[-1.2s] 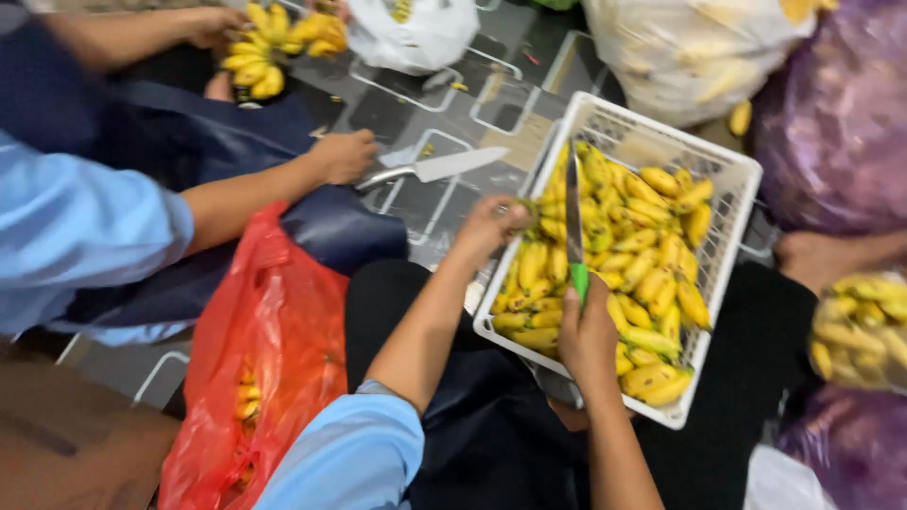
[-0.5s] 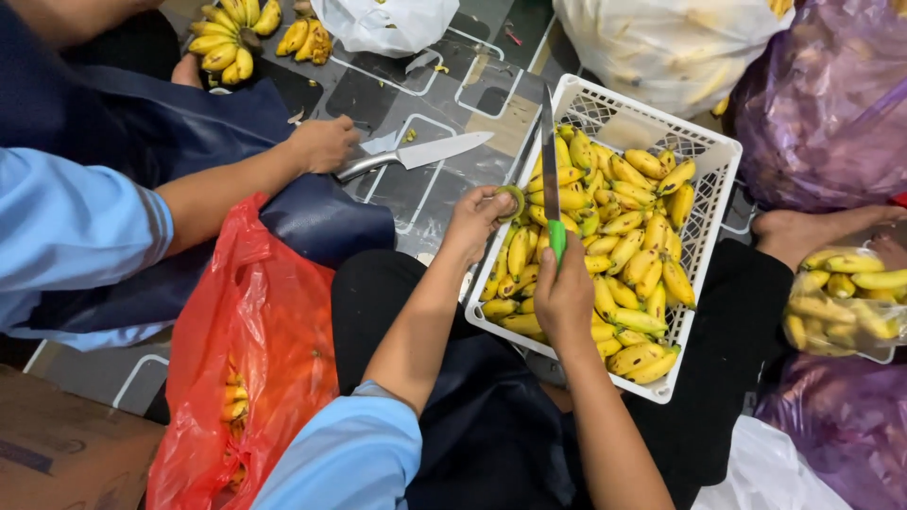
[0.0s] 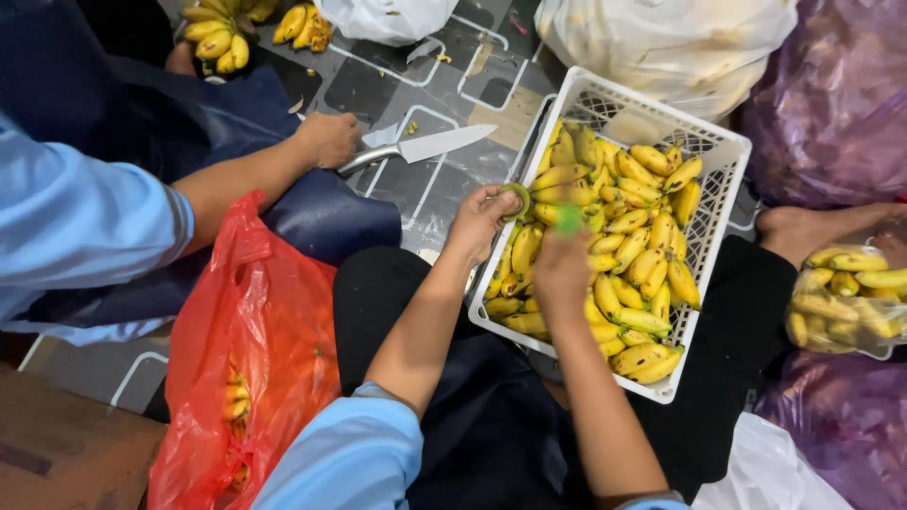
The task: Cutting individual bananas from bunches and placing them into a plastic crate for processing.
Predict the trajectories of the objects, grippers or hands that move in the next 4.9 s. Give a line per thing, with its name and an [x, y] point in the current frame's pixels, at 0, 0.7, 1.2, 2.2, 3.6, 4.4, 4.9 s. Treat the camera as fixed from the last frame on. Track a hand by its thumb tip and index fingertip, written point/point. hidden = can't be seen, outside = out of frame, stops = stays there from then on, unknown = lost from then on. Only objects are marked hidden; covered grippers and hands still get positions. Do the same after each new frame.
green-handled knife: [568, 198] [530, 181] [534, 179] [544, 195] [539, 177] [576, 124] [533, 181]
banana bunch with green stem: [524, 203] [520, 207] [521, 202] [528, 209] [532, 180] [534, 180] [527, 184]
left hand: [512, 193]/[507, 190] [504, 190]/[506, 195] [501, 195]/[503, 197] [533, 215]/[514, 197] [517, 192]/[518, 168] stops
right hand: [554, 236]/[575, 224] [532, 232]/[545, 230] [532, 232]/[545, 235] [547, 242]/[553, 244] [538, 216]/[556, 214] [553, 195]/[571, 195] [530, 213]/[546, 215]

